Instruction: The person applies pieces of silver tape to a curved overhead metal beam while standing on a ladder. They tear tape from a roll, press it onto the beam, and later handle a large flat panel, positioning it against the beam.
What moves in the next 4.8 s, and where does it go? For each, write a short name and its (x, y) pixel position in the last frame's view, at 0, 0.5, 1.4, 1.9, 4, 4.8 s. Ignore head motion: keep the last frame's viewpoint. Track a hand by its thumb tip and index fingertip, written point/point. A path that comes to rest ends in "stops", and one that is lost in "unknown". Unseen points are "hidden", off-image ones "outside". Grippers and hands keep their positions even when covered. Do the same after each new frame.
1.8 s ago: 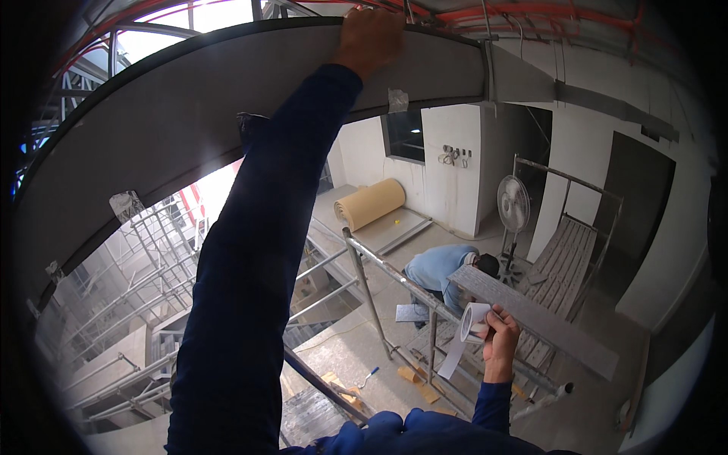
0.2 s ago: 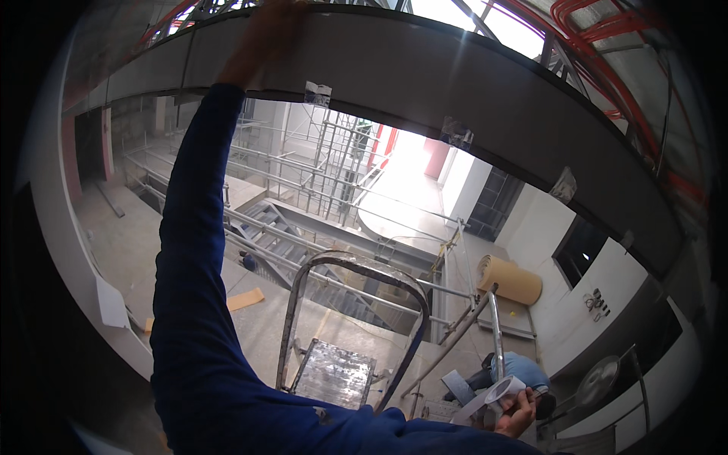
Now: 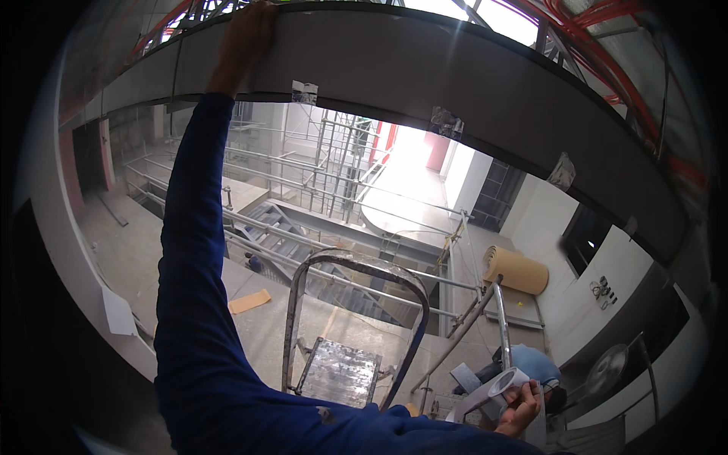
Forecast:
roll of silver tape: (510, 386) (511, 382) (550, 406) (577, 446) outside outside
long foil-faced foam insulation panel with tan backing: hidden hidden hidden hidden (531, 452) (568, 339)
left hand: (265, 17)/(272, 7) (240, 23)/(253, 9) (631, 94)/(629, 77) unknown
right hand: (528, 387)/(531, 380) (530, 379)/(532, 373) (554, 408)/(560, 404) (583, 449)/(587, 448) outside (595, 405)/(597, 397)

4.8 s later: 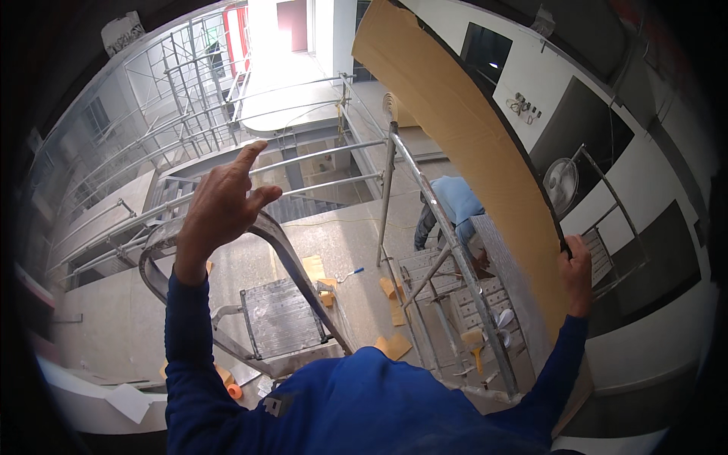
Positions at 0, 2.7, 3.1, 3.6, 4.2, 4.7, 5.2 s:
long foil-faced foam insulation panel with tan backing: (500, 176) outside hidden (110, 4) (113, 1) hidden hidden
right hand: (567, 252)/(565, 242) outside outside (492, 5)/outside (495, 6)/outside stops

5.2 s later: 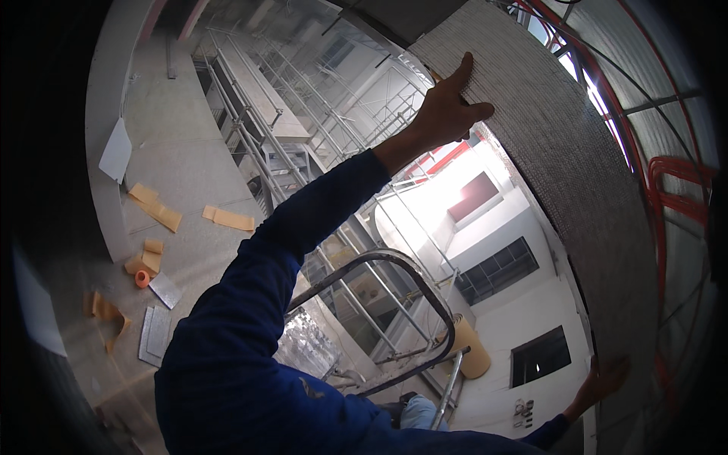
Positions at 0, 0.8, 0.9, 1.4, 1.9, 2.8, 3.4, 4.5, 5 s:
long foil-faced foam insulation panel with tan backing: (569, 171) (573, 176) (574, 175) (575, 178) (566, 182) (514, 381) (510, 367) (513, 339) (516, 343)
left hand: (490, 115)/(463, 59) (479, 113)/(468, 63) (477, 103)/(478, 60) (542, 66)/(544, 56) (548, 52)/(543, 44) (486, 369)/(528, 323) (448, 345)/(481, 339) (436, 274)/(453, 256) (446, 299)/(451, 274)
right hand: (599, 355)/(630, 355) (596, 358)/(627, 359) (595, 357)/(627, 359) (595, 359)/(626, 360) (600, 361)/(626, 365) (486, 433)/(516, 437) (498, 380)/(538, 374) (577, 396)/(579, 394) (570, 401)/(570, 401)

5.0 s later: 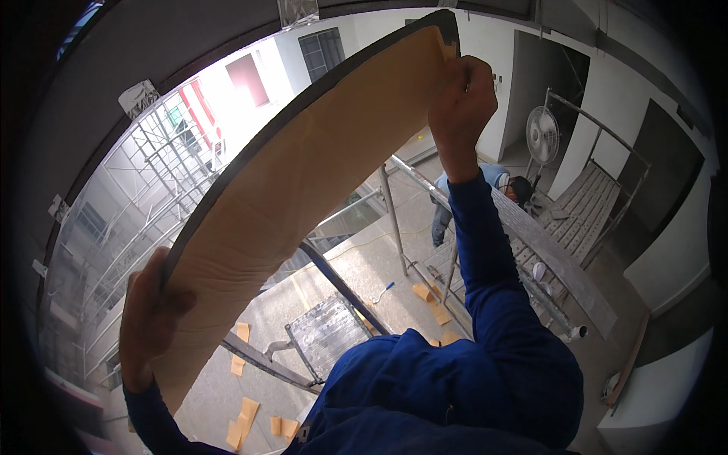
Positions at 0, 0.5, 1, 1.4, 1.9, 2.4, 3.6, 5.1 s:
long foil-faced foam insulation panel with tan backing: (273, 182) (268, 201) (253, 189) (257, 189) (252, 167) (245, 179) (297, 283) (317, 330)
left hand: (197, 294)/(184, 267) (194, 284)/(183, 256) (199, 268)/(192, 235) (206, 258)/(198, 225) (217, 232)/(210, 188) (198, 222)/(220, 176) (299, 225)/(291, 209) (343, 249)/(334, 242)
right hand: (454, 64)/(454, 64) (378, 160)/(380, 157) (277, 256)/(277, 247) (219, 372)/(210, 363) (274, 445)/(261, 440) (350, 140)/(330, 108) (411, 256)/(381, 229) (374, 269)/(354, 199)

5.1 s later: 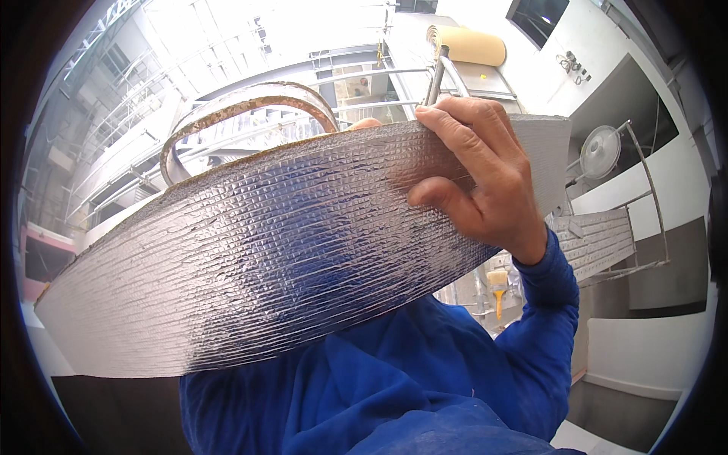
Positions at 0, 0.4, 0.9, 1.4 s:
long foil-faced foam insulation panel with tan backing: (307, 245) (302, 251) (280, 258) (248, 260)
left hand: (374, 157)/(365, 143) (355, 183)/(344, 166) (283, 174)/(291, 169) (170, 186)/(181, 177)
right hand: (408, 206)/(423, 112) (410, 183)/(428, 136) (410, 185)/(435, 134) (461, 113)/(492, 49)

